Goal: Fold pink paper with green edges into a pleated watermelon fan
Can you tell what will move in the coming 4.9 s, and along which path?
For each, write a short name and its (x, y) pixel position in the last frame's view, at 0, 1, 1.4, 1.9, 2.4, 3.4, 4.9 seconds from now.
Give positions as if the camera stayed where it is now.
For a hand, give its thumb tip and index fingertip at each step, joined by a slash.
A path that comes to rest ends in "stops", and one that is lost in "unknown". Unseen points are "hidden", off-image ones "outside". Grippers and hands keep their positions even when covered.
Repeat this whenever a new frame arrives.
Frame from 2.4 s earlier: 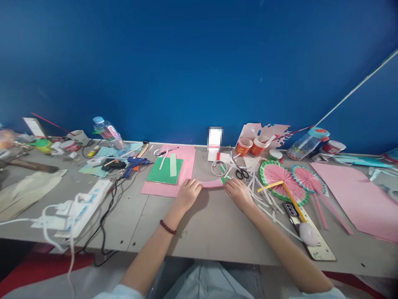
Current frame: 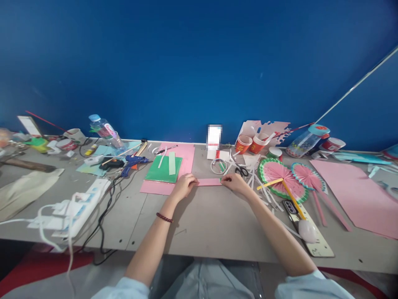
left hand: (197, 182)/(199, 185) (199, 189)/(203, 191) (209, 200)/(207, 185) (210, 201)/(206, 186) (210, 200)/(206, 185) (197, 185)/(199, 185) (196, 183)/(197, 184)
right hand: (223, 182)/(222, 183) (223, 182)/(220, 183) (221, 187)/(219, 188) (216, 196)/(213, 185) (216, 197)/(211, 186) (219, 184)/(216, 184) (221, 184)/(220, 186)

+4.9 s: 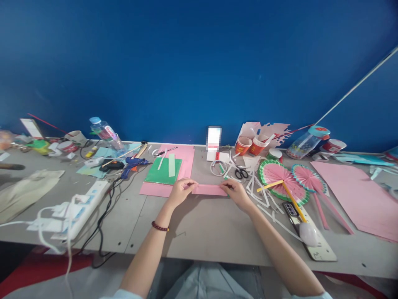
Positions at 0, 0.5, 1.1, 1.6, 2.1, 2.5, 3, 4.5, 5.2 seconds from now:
pink pleated paper with green edges: (210, 189) (209, 184) (212, 177) (211, 184) stops
left hand: (196, 184)/(197, 186) (205, 190)/(209, 188) (205, 190)/(209, 185) (197, 188)/(204, 187) (197, 189)/(200, 190) (197, 191)/(202, 190) (196, 186)/(200, 188) stops
right hand: (221, 186)/(220, 188) (221, 185)/(220, 189) (216, 192)/(208, 186) (225, 185)/(220, 177) (222, 186)/(221, 188) (221, 188)/(220, 189) (222, 186)/(219, 188) (224, 183)/(222, 185) (223, 184)/(222, 185)

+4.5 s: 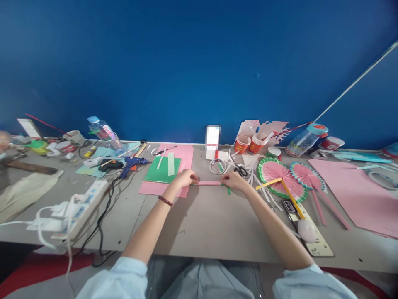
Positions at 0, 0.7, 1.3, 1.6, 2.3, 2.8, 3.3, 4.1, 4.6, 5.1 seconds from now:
left hand: (198, 183)/(198, 184) (197, 183)/(198, 184) (197, 183)/(199, 184) (198, 183)/(198, 185) (194, 182)/(199, 185) (202, 197)/(204, 184) (206, 200)/(205, 185) (200, 186)/(202, 187) (200, 184)/(201, 186) (202, 183)/(203, 182)
right hand: (223, 182)/(221, 184) (223, 182)/(221, 183) (222, 183)/(221, 184) (222, 183)/(221, 185) (222, 182)/(219, 183) (220, 187)/(217, 188) (219, 196)/(213, 186) (217, 186)/(215, 184) (215, 185)/(214, 186) (219, 183)/(217, 186)

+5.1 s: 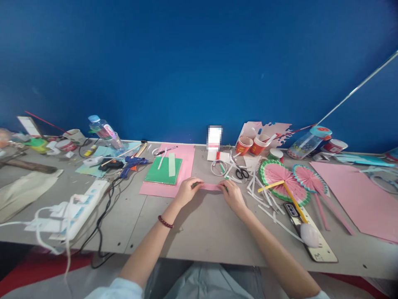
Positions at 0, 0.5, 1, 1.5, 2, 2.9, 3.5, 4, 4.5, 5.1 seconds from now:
left hand: (204, 184)/(204, 184) (200, 181)/(199, 173) (200, 180)/(200, 175) (206, 187)/(208, 186) (204, 186)/(207, 186) (207, 188)/(211, 190) (209, 188)/(208, 191) stops

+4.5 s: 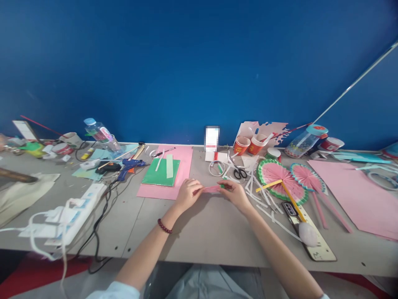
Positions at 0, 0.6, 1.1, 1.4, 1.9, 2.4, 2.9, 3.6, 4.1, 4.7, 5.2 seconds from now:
left hand: (204, 188)/(204, 191) (205, 188)/(205, 192) (206, 190)/(206, 193) (208, 192)/(206, 194) (204, 188)/(205, 192) (209, 193)/(212, 189) (205, 189)/(206, 188) (204, 189)/(205, 185) (201, 186)/(205, 181) (210, 193)/(210, 181) (200, 190)/(211, 184)
right hand: (217, 189)/(217, 183) (222, 183)/(222, 186) (223, 185)/(221, 189) (225, 184)/(223, 187) (230, 180)/(227, 174) (214, 191)/(212, 193) (216, 189)/(216, 190) (218, 189)/(216, 190) (216, 188)/(215, 190) (216, 191)/(208, 183) (223, 186)/(220, 180)

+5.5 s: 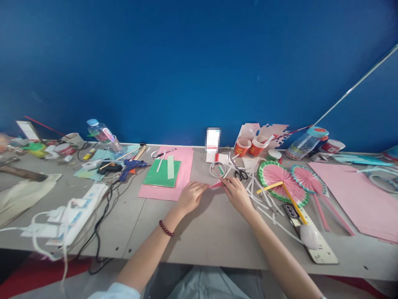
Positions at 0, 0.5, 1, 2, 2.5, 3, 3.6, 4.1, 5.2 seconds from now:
pink pleated paper with green edges: (211, 187) (211, 185) (211, 188) (211, 186) (211, 186) (211, 186) (210, 185) (210, 186) (203, 199)
left hand: (201, 191)/(211, 186) (198, 186)/(204, 186) (198, 189)/(202, 189) (197, 184)/(202, 188) (197, 184)/(201, 187) (197, 187)/(203, 187) (197, 186)/(201, 187) (197, 184)/(201, 184) (213, 194)/(212, 201)
right hand: (225, 186)/(218, 180) (222, 186)/(220, 188) (221, 187)/(220, 189) (222, 184)/(221, 186) (223, 184)/(221, 185) (222, 184)/(219, 185) (221, 185)/(218, 187) (224, 182)/(221, 185) (214, 189)/(211, 189)

